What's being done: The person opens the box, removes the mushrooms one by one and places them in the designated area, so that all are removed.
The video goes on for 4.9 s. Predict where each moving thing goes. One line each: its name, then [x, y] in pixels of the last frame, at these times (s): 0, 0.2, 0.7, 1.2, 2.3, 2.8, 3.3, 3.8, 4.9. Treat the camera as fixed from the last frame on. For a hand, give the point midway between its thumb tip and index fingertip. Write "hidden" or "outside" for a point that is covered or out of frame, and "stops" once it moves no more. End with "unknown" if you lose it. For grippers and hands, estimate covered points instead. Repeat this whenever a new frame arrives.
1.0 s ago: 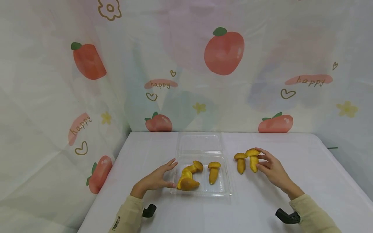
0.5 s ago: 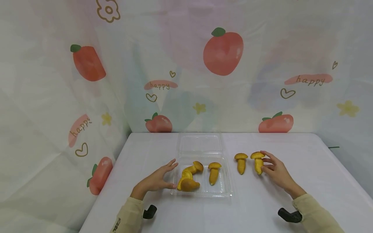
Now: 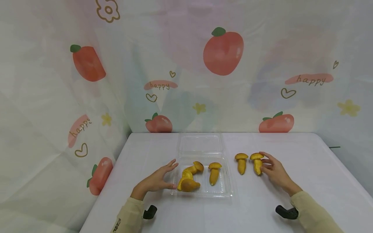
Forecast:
right hand: [265, 160] [265, 160] [265, 160] [266, 161] [267, 161] [271, 155] [264, 152] [248, 157] [226, 163]

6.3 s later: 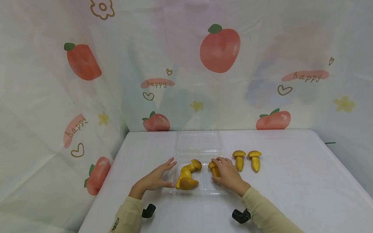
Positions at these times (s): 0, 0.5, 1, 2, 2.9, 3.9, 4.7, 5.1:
dark yellow mushroom: [214, 170] [214, 174] [214, 173] [222, 159] [231, 160] [249, 158] [264, 156] [267, 156]
right hand: [219, 169] [217, 170] [218, 169] [227, 154] [235, 154] [253, 153] [269, 151] [272, 151]

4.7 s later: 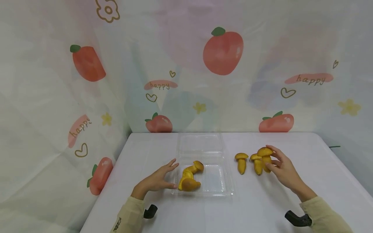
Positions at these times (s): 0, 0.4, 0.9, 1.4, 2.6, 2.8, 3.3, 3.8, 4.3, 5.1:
dark yellow mushroom: [266, 159] [270, 159] [275, 161] stops
right hand: [272, 153] [275, 154] [280, 156] [281, 159] [281, 158] [281, 158] [282, 156] [287, 155] [279, 152] [254, 156]

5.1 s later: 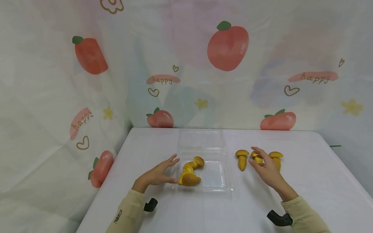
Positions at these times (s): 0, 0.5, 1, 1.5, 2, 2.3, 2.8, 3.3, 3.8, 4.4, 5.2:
large yellow mushroom: [190, 180] [190, 180] [190, 180] [190, 180] [190, 180] [190, 180] [198, 168] [208, 161] [212, 158] [219, 161] [240, 159]
right hand: [256, 154] [245, 154] [230, 160] [213, 169] [198, 175] [197, 177] [204, 167] [208, 157] [218, 154] [224, 158] [245, 157]

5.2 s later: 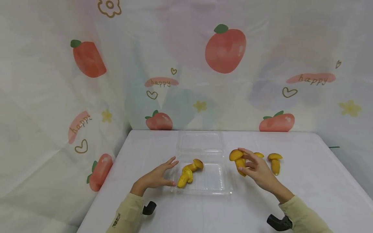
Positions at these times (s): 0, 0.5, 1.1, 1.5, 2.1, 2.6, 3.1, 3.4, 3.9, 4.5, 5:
large yellow mushroom: [239, 161] [252, 159] [264, 159] [271, 159] [280, 160] [287, 160] [294, 161] stops
right hand: [243, 158] [257, 157] [271, 156] [278, 156] [286, 157] [293, 157] [301, 157] stops

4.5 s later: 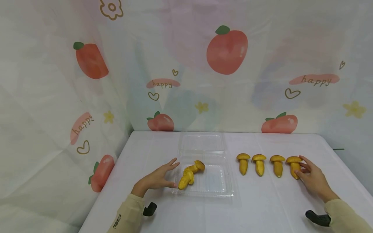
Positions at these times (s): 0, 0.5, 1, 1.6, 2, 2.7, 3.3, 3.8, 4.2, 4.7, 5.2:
right hand: [304, 163] [304, 161] [306, 160] [292, 159] [281, 163] [270, 163] [260, 166] [253, 167] [248, 167] [240, 166] [230, 168]

